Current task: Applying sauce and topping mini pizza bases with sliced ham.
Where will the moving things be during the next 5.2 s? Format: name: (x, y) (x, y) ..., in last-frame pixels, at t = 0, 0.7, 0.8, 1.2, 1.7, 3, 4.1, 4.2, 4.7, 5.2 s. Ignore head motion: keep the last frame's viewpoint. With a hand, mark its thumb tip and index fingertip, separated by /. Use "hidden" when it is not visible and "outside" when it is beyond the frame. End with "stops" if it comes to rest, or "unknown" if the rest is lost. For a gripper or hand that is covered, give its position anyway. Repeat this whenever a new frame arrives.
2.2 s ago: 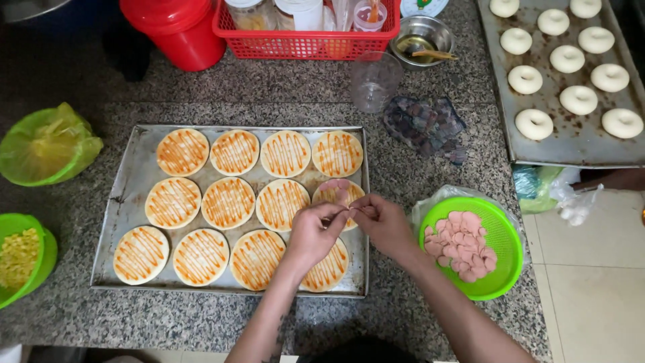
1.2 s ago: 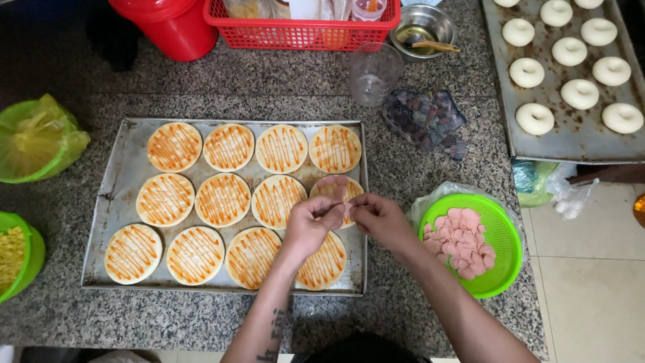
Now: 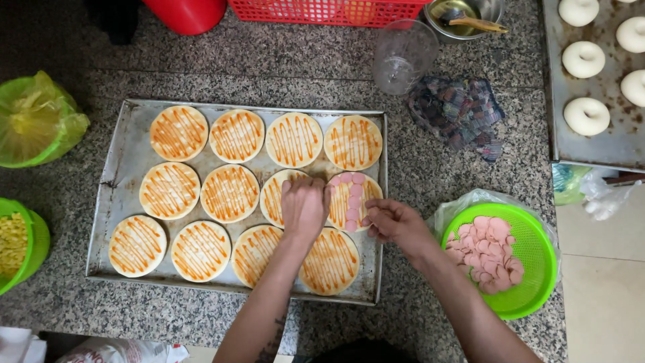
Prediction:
handful of pink ham slices: (374, 214) (371, 211) (367, 209) (362, 208) (375, 211) (358, 213) (380, 221) (377, 219) (364, 214) (362, 218)
left hand: (329, 188)/(320, 191) (331, 193)/(326, 197) (344, 201)/(343, 200) (363, 211)/(359, 205) (326, 206)/(323, 209) (349, 222)/(351, 215) (327, 209)/(320, 213) (327, 209)/(320, 213) (335, 212)/(330, 216) (356, 222)/(352, 223)
right hand: (373, 213)/(368, 206) (376, 204)/(367, 201) (374, 208)/(365, 200) (369, 203)/(363, 201) (374, 205)/(372, 200) (352, 222)/(355, 202) (380, 207)/(365, 209) (380, 204)/(363, 208) (369, 204)/(362, 203) (364, 209)/(358, 204)

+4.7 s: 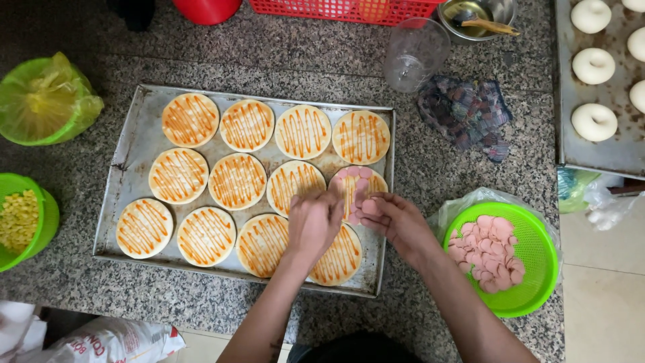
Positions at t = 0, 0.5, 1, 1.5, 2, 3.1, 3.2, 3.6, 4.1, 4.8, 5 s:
left hand: (341, 205)/(336, 209) (362, 215)/(359, 216) (339, 213)/(337, 218) (341, 212)/(335, 215) (363, 211)/(364, 205) (351, 180)/(344, 180) (358, 183)/(354, 182) (374, 201)/(372, 199) (338, 193)/(333, 200) (348, 192)/(340, 192) (356, 191)/(349, 195)
right hand: (375, 198)/(368, 197) (370, 203)/(365, 198) (377, 201)/(379, 197) (375, 203)/(374, 202) (373, 202)/(368, 201) (386, 199)/(382, 199) (387, 197)/(381, 197) (382, 199)/(376, 204) (390, 196)/(383, 200) (387, 204)/(383, 202) (385, 203)/(382, 200)

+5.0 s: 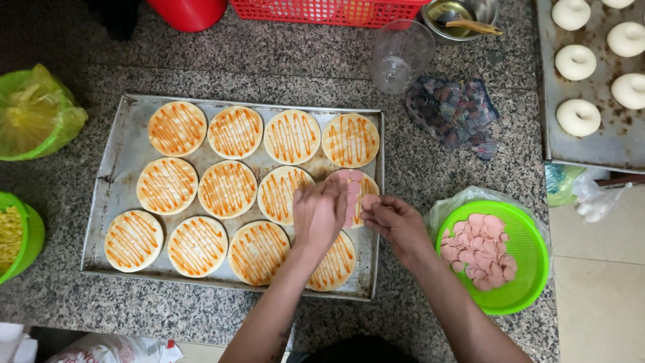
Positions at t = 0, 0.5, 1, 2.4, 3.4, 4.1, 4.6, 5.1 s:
handful of pink ham slices: (370, 203) (367, 211) (375, 216) (369, 208) (367, 206) (355, 214) (356, 213) (364, 212)
left hand: (348, 194)/(340, 198) (365, 205)/(367, 201) (365, 211)/(365, 211) (340, 204)/(333, 189) (337, 196)/(333, 201) (356, 209)/(357, 201) (335, 202)/(332, 210) (331, 199)/(324, 202)
right hand: (377, 205)/(374, 202) (371, 201)/(366, 205) (381, 196)/(369, 205) (372, 207)/(371, 205) (368, 202)/(365, 203) (360, 209)/(358, 206) (363, 212)/(357, 202) (367, 205)/(364, 208)

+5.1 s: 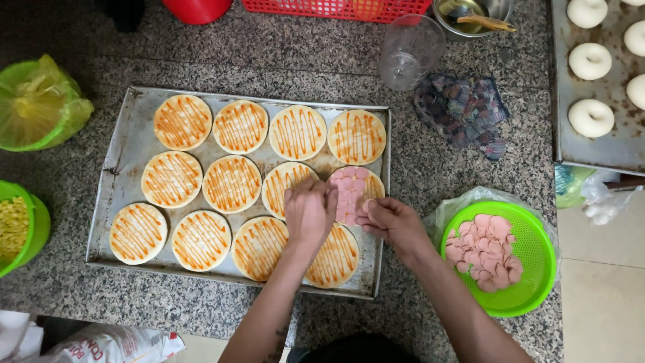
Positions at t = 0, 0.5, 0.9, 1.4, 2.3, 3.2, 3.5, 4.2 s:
handful of pink ham slices: (368, 208) (369, 216) (376, 215) (389, 205) (395, 202) (378, 201) (405, 200) (401, 195)
left hand: (335, 195)/(328, 197) (364, 203)/(366, 201) (367, 208)/(363, 208) (355, 179)/(351, 182) (372, 177)/(365, 182) (353, 186)/(351, 188) (378, 186)/(376, 188) (379, 186)/(372, 184)
right hand: (371, 201)/(368, 203) (374, 204)/(364, 208) (375, 201)/(372, 206) (395, 196)/(390, 199) (402, 195)/(395, 197) (389, 201)/(383, 190) (406, 196)/(405, 188) (409, 190)/(399, 192)

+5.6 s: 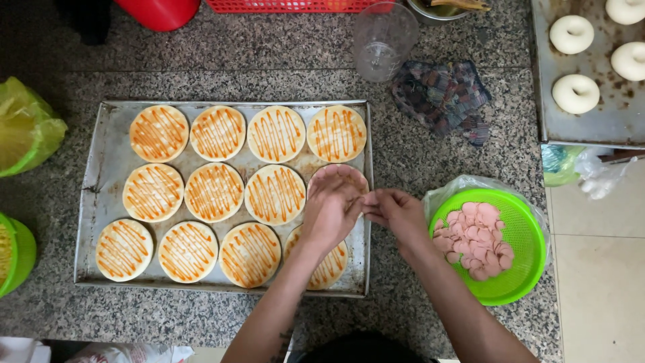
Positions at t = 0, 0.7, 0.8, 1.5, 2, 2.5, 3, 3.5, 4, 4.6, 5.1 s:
handful of pink ham slices: (370, 201) (388, 199) (386, 199) (377, 199) (396, 199) (378, 199) (366, 205) (383, 200) (380, 202) (364, 205) (384, 202)
left hand: (362, 200)/(362, 198) (364, 188)/(359, 190) (361, 188)/(356, 189) (358, 190)/(354, 190) (356, 204)/(350, 208) (359, 199)/(352, 201) (337, 195)/(337, 198) (347, 210)/(341, 208) (345, 208)/(338, 199) (356, 202)/(358, 199) (356, 186)/(354, 189)
right hand: (380, 192)/(371, 199) (391, 189)/(389, 189) (390, 189)/(387, 190) (388, 194)/(376, 188) (398, 197)/(396, 185) (381, 193)/(378, 196) (376, 196)/(369, 197) (385, 197)/(385, 189) (385, 197)/(388, 189) (374, 200)/(362, 191) (388, 210)/(382, 189)

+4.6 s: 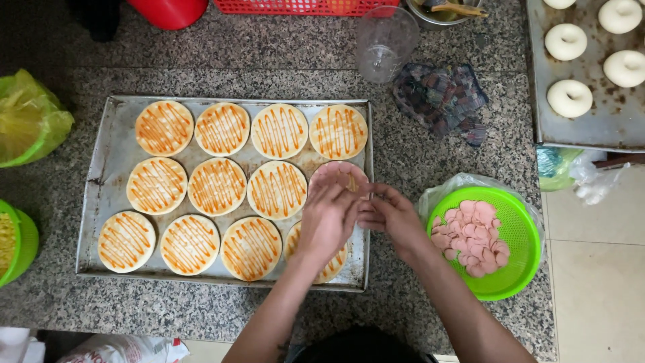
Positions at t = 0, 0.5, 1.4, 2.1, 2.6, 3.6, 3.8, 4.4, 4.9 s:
handful of pink ham slices: (366, 202) (385, 200) (378, 199) (365, 195) hidden hidden hidden hidden hidden
left hand: (359, 198)/(361, 195) (358, 184)/(356, 188) (371, 194)/(373, 183) (364, 188)/(363, 185) (362, 189)/(361, 191) (353, 187)/(345, 186) (354, 185)/(345, 186) (350, 189)/(347, 188) (385, 205)/(381, 203)
right hand: (376, 198)/(364, 190) (390, 208)/(384, 188) (387, 191)/(373, 186) (375, 195)/(370, 195) (374, 208)/(369, 204) (378, 202)/(371, 200) (394, 192)/(384, 190) (483, 208)/(472, 203) (464, 243)/(460, 211)

